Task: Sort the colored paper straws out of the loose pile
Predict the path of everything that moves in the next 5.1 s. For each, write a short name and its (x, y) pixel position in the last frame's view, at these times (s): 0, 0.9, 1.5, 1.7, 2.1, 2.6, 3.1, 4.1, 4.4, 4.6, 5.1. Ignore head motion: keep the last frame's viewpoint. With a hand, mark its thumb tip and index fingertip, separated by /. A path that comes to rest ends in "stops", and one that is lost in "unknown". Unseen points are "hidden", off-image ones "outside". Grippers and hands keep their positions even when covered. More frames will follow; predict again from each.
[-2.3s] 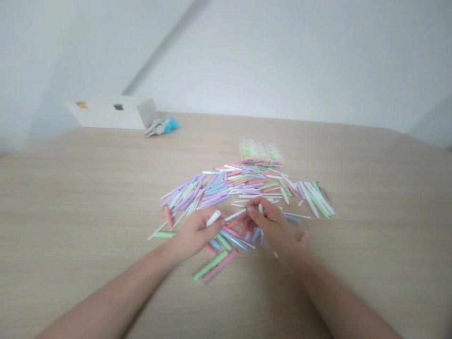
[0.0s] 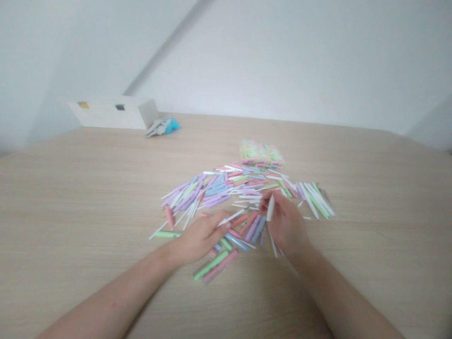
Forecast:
white tapered tube: (270, 208) (263, 201) (251, 208) (243, 214) (237, 219) (236, 221) (237, 222) (241, 218) (235, 223) (237, 223) (241, 218)
left hand: (230, 224)/(236, 227) (232, 226)/(238, 226) (231, 227)/(238, 228) (229, 225)/(238, 225) (229, 226)/(235, 230) (227, 227)/(234, 225) (228, 231)/(234, 219) (230, 227)/(230, 222) (230, 229)/(231, 219) (230, 229)/(233, 218) (229, 226)/(229, 222)
right hand: (275, 192)/(269, 198) (274, 192)/(267, 194) (262, 199)/(256, 200) (253, 206)/(248, 207) (243, 217)/(242, 215) (241, 218)/(239, 219) (241, 214)/(242, 227) (242, 221)/(241, 220) (241, 218)/(242, 227) (241, 217)/(243, 231) (243, 222)/(243, 218)

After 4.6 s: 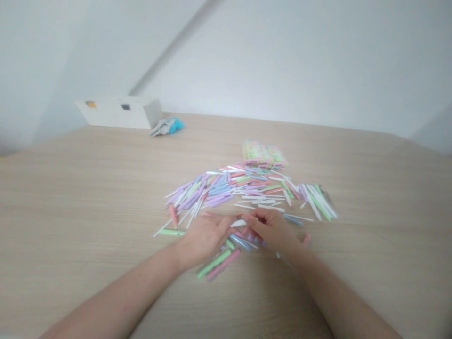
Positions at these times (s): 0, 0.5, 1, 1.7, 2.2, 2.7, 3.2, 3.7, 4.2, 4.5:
left hand: (233, 229)/(237, 218) (232, 225)/(233, 222) (234, 229)/(237, 217) (232, 226)/(232, 220) (235, 230)/(240, 218) (232, 225)/(229, 223) (230, 228)/(232, 227) (231, 230)/(235, 225) (234, 233)/(242, 218) (233, 231)/(240, 218)
right hand: (244, 217)/(246, 231) (247, 222)/(246, 218) (246, 216)/(249, 227) (247, 219)/(248, 217) (246, 213)/(247, 232) (247, 220)/(248, 216) (250, 213)/(255, 224) (249, 213)/(255, 227) (249, 209)/(251, 233) (247, 207)/(256, 235)

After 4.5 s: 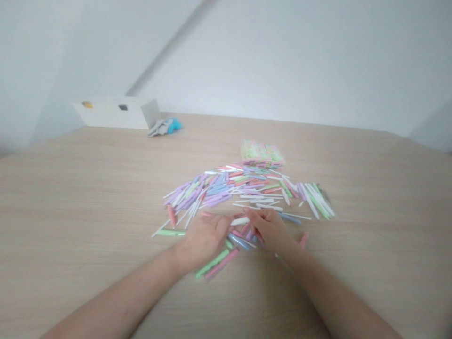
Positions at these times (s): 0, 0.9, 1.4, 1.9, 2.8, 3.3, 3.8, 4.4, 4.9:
white tapered tube: (241, 221) (241, 216) (238, 222) (241, 217) (242, 217) (238, 221) (237, 220) (259, 199) (261, 211)
left hand: (230, 231)/(238, 218) (228, 224)/(229, 224) (231, 230)/(234, 220) (228, 225)/(226, 225) (230, 226)/(230, 223) (229, 226)/(227, 226) (230, 225)/(228, 225) (225, 219)/(224, 226) (226, 219)/(223, 226)
right hand: (244, 207)/(253, 234) (246, 220)/(242, 213) (243, 217)/(245, 226) (243, 219)/(242, 215) (243, 221)/(242, 217) (242, 215)/(241, 228) (244, 212)/(245, 219) (265, 194)/(263, 205) (262, 198)/(259, 204)

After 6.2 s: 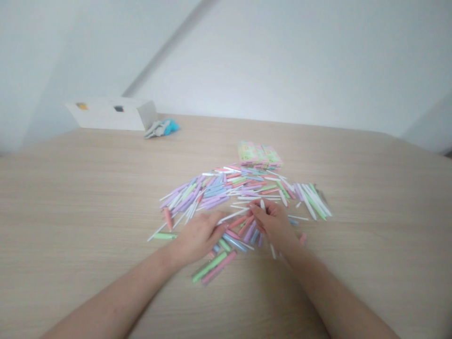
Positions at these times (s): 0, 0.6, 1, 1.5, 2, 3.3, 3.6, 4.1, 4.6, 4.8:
white plastic pen barrel: (220, 222) (215, 217) (214, 208) (214, 211) (214, 210) (213, 215) (213, 215) (213, 215) hidden hidden
white tapered tube: (263, 205) (268, 202) (261, 206) (254, 207) (241, 210) hidden hidden hidden hidden hidden
left hand: (225, 223)/(227, 224) (218, 218)/(222, 214) (211, 211)/(219, 200) (210, 214)/(223, 205) (209, 213)/(221, 203) (205, 208)/(213, 199) (206, 208)/(214, 201) (207, 210)/(217, 202) (216, 218)/(226, 214) (215, 220)/(227, 219)
right hand: (250, 204)/(250, 211) (255, 199)/(255, 205) (250, 203)/(250, 208) (248, 211)/(243, 207) (249, 214)/(246, 200) (259, 225)/(247, 224) (258, 229)/(248, 226) stops

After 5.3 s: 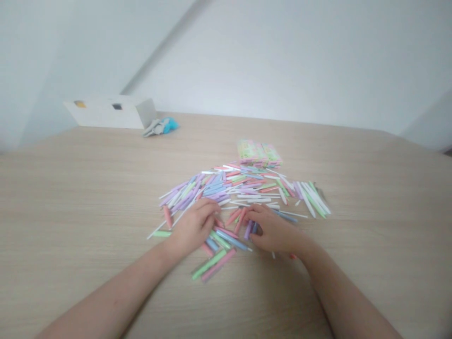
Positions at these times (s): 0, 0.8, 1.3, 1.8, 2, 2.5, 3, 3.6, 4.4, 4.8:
lavender tube: (249, 229) (255, 211) (245, 204) (235, 208) (228, 202) (226, 203) (228, 205) stops
light blue tube: hidden hidden (264, 226) (264, 226) (264, 226) (264, 226) (264, 226) (258, 222) (250, 221) (250, 221)
left hand: (211, 214)/(223, 214) (211, 214)/(223, 212) (224, 222)/(231, 209) (223, 219)/(231, 209) (217, 212)/(223, 204) (217, 211)/(221, 205) (218, 212)/(222, 206) (218, 214)/(223, 208) stops
right hand: (254, 234)/(246, 228) (253, 212)/(249, 209) (261, 194)/(254, 194) (254, 199)/(248, 193) (283, 184)/(278, 180) (284, 234)/(286, 244) (273, 238)/(274, 243) (270, 232)/(261, 231) (282, 207)/(278, 209) (277, 229)/(274, 228)

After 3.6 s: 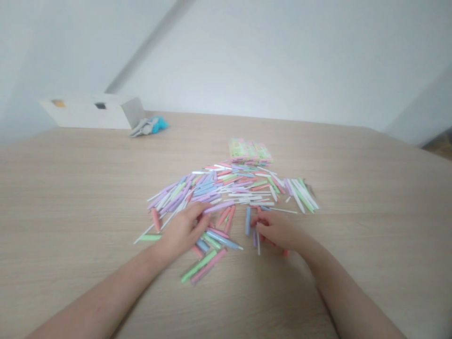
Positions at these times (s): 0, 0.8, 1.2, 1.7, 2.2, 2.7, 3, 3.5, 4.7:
lavender tube: (219, 206) (219, 207) (219, 207) (220, 207) (218, 217) (216, 243) (216, 247) (215, 239) (224, 247)
left hand: (207, 215)/(213, 208) (208, 216)/(214, 209) (208, 216)/(214, 210) (209, 216)/(214, 210) (209, 208)/(211, 211) (217, 219)/(222, 216) (219, 224)/(222, 221) (213, 216)/(215, 219) (220, 225)/(223, 231)
right hand: (260, 229)/(252, 229) (272, 205)/(268, 206) (268, 227)/(264, 225) (261, 219)/(262, 223) (234, 210)/(226, 207) (223, 224)/(220, 217) (222, 229)/(221, 223) (232, 231)/(222, 229) (228, 216)/(221, 214)

